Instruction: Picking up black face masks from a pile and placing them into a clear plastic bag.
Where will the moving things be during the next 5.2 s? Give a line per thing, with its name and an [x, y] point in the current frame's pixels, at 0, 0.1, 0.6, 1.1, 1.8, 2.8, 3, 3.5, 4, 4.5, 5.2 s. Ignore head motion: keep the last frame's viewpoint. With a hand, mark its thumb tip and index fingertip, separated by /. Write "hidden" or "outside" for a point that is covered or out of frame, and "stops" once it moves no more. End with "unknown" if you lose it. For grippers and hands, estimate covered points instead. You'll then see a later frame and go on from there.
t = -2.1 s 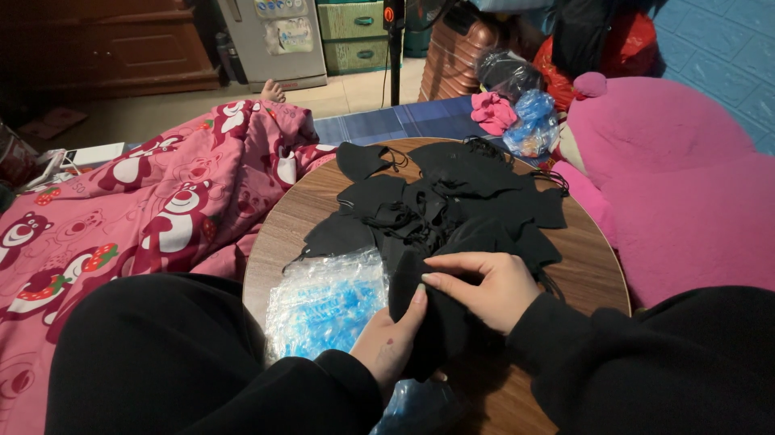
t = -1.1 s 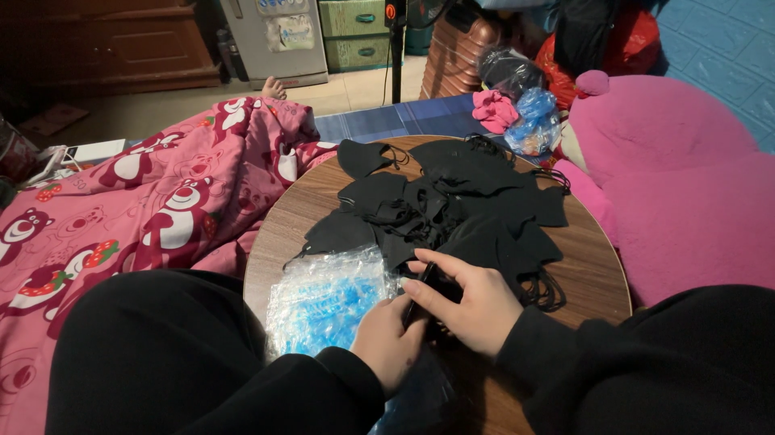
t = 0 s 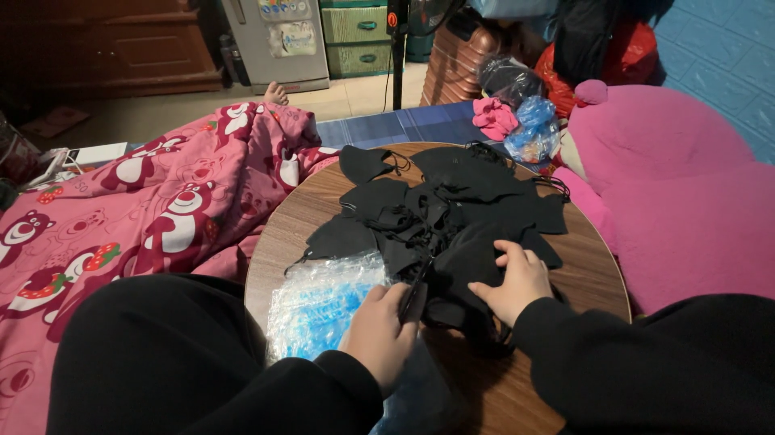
stack of black face masks: [415, 297] [415, 297] [415, 299] [416, 296] [395, 292] [418, 301] [415, 300] [419, 317] [407, 293] [385, 280] [392, 283]
black face mask: [470, 268] [470, 268] [468, 268] [485, 229] [434, 280] hidden hidden hidden hidden hidden hidden
left hand: [411, 317]/[412, 302] [411, 319]/[413, 301] [411, 322]/[413, 306] [408, 281]/[423, 311] [399, 272]/[423, 298] [425, 301]/[436, 324] [428, 304]/[431, 330] [425, 322]/[420, 328] [406, 290]/[414, 316] [372, 272]/[389, 291] [383, 272]/[400, 294]
right hand: [478, 289]/[499, 246] [479, 288]/[499, 243] [474, 279]/[491, 261] [517, 221]/[521, 207] [454, 268]/[447, 247] [430, 291]/[418, 251] [424, 296]/[418, 251] [413, 309]/[396, 288] [435, 300]/[431, 252] [463, 269]/[475, 241] [474, 287]/[493, 246]

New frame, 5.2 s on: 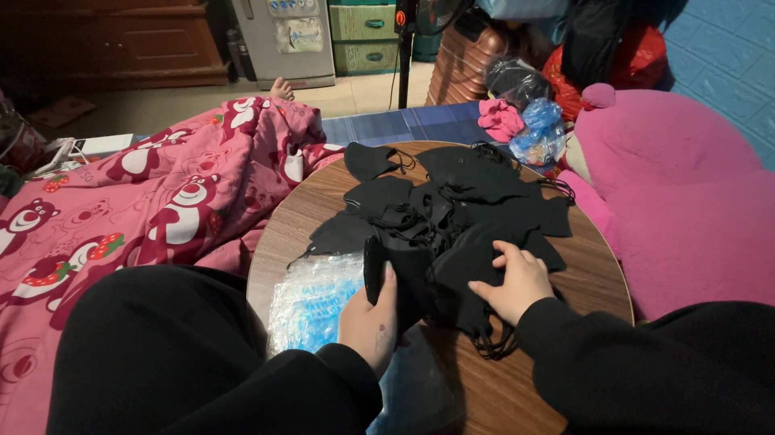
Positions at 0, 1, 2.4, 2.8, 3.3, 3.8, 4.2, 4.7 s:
stack of black face masks: [397, 280] [404, 283] [408, 290] [412, 292] [416, 294] [417, 296] [398, 290] [425, 304]
black face mask: [470, 268] [467, 272] [483, 239] [490, 247] [491, 248] [499, 221] [444, 275] [431, 296]
left hand: [389, 269]/[405, 292] [395, 272]/[409, 296] [395, 275]/[413, 300] [397, 274]/[416, 304] [400, 276]/[421, 310] [402, 273]/[430, 303] [407, 269]/[437, 278] [434, 285]/[446, 305]
right hand: [478, 287]/[498, 246] [471, 291]/[475, 255] [515, 233]/[530, 224] [515, 240]/[527, 237] [513, 240]/[527, 238] [529, 211]/[542, 211] [459, 258]/[463, 254] [442, 276]/[445, 273]

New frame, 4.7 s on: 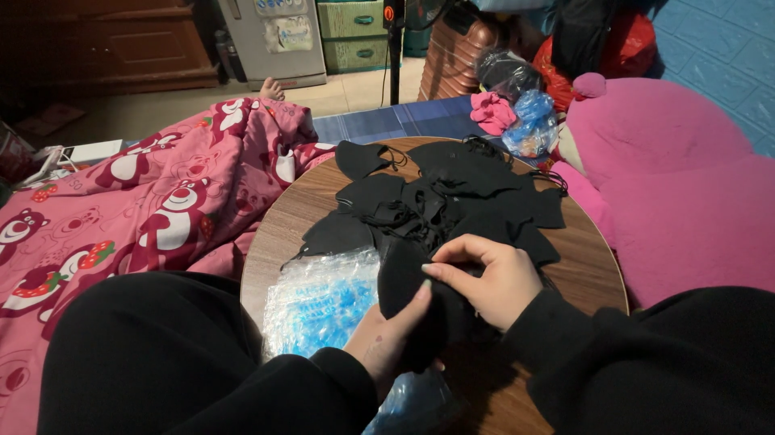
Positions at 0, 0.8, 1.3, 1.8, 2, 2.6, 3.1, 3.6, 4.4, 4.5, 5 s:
stack of black face masks: [418, 302] [421, 281] [420, 287] [423, 289] [422, 289] [401, 281] [407, 285] [405, 288] [410, 301] [414, 304] [421, 305]
black face mask: hidden hidden hidden hidden hidden [479, 251] [474, 246] [478, 249] [430, 287] [427, 294] [426, 300]
left hand: [426, 283]/[440, 302] [407, 319]/[407, 290] [414, 319]/[411, 297] [412, 324]/[414, 301] [416, 320]/[417, 309] [387, 269]/[404, 300] [392, 272]/[411, 304] [392, 274]/[410, 301] [406, 261]/[430, 287] [413, 269]/[437, 292] [419, 283]/[436, 307]
right hand: [434, 273]/[437, 270] [404, 286]/[411, 250] [402, 290]/[407, 256] [403, 296]/[406, 263] [410, 290]/[412, 258] [485, 258]/[515, 222] [488, 243]/[502, 223] [509, 226]/[507, 213] [438, 257]/[439, 254] [434, 263]/[434, 257] [433, 270]/[434, 268]

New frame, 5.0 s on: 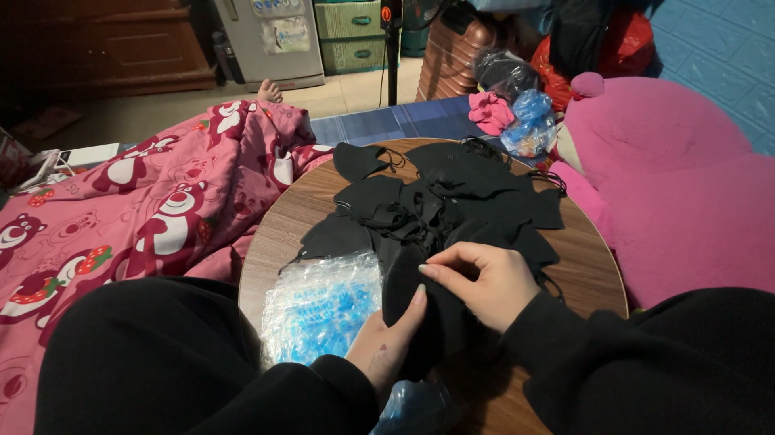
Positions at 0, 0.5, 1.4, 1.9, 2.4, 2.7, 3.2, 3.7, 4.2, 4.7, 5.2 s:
stack of black face masks: [420, 308] [418, 309] [377, 281] [382, 286] [390, 289] [383, 292] [415, 308] [420, 312] [421, 304] [417, 309] [406, 294]
black face mask: hidden [486, 254] [461, 292] [463, 295] [476, 232] [436, 276] [424, 301] [424, 307] hidden hidden hidden
left hand: [418, 286]/[435, 310] [431, 318]/[428, 344] [364, 270]/[381, 289] [371, 275]/[383, 293] [378, 274]/[391, 288] [385, 267]/[412, 286] [414, 275]/[432, 300] [419, 289]/[433, 319] [419, 303]/[426, 324] [427, 318]/[425, 331] [412, 286]/[421, 322]
right hand: [431, 273]/[432, 271] [406, 303]/[396, 279] [468, 275]/[479, 257] [466, 290]/[474, 274] [509, 216]/[517, 198] [452, 255]/[449, 240] [434, 277]/[429, 258] [432, 284]/[426, 264] [427, 281]/[424, 237] [408, 308]/[395, 274] [437, 306]/[428, 271]

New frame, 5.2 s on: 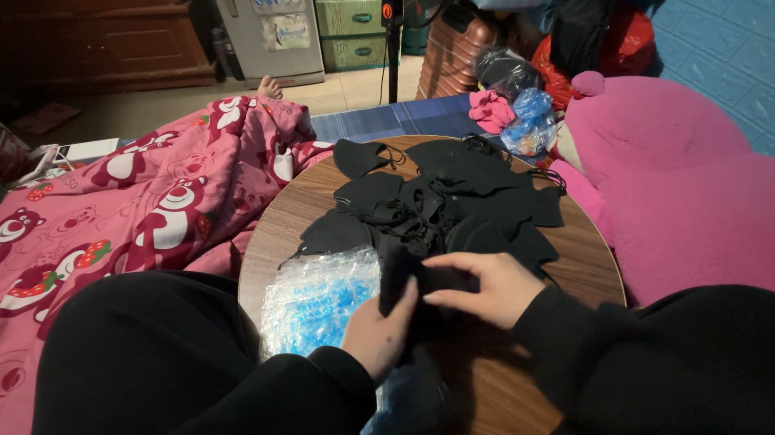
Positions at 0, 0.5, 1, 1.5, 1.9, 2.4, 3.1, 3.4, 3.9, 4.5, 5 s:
stack of black face masks: [406, 290] [383, 277] [389, 281] [391, 283] [386, 284] [415, 303] [423, 306] [421, 302] [418, 304] [403, 285] [397, 282]
black face mask: [490, 242] [489, 260] [488, 260] [489, 246] [443, 269] [424, 297] [426, 301] hidden hidden hidden hidden
black face mask: hidden hidden hidden hidden hidden [476, 236] [476, 236] [476, 236] [476, 236] [476, 236] [477, 255]
left hand: [412, 282]/[420, 318] [373, 266]/[386, 284] [380, 270]/[390, 286] [384, 272]/[394, 291] [392, 268]/[411, 290] [420, 286]/[432, 307] [425, 294]/[431, 315] [423, 300]/[429, 323] [426, 317]/[424, 331] [386, 264]/[408, 307] [380, 266]/[397, 291]
right hand: [437, 302]/[428, 268] [478, 264]/[491, 230] [486, 276]/[503, 228] [504, 230]/[517, 223] [460, 251]/[462, 233] [436, 273]/[427, 257] [434, 276]/[426, 259] [433, 269]/[424, 245] [415, 298]/[396, 272] [452, 298]/[434, 255] [482, 270]/[494, 229]

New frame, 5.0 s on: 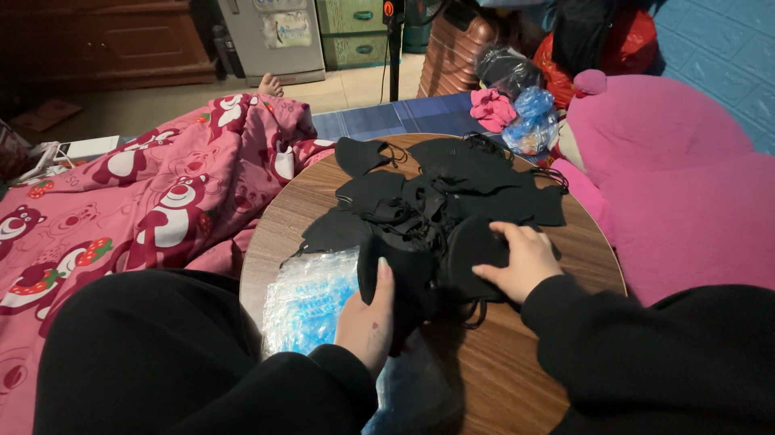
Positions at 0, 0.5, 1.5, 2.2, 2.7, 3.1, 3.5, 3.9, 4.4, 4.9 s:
stack of black face masks: [397, 282] [401, 286] [393, 291] [412, 303] [418, 304] [422, 292] stops
black face mask: [477, 255] [478, 257] [463, 245] [428, 291] [425, 299] hidden hidden hidden hidden hidden
left hand: [380, 266]/[398, 290] [387, 270]/[403, 295] [379, 262]/[405, 285] [414, 269]/[429, 281] [418, 280]/[437, 303] [416, 312]/[423, 316] [419, 319]/[419, 308] stops
right hand: [483, 271]/[495, 229] [484, 274]/[494, 233] [484, 229]/[482, 218] [439, 273]/[431, 253] [436, 276]/[426, 257] [416, 281]/[419, 250] [413, 290]/[413, 262] stops

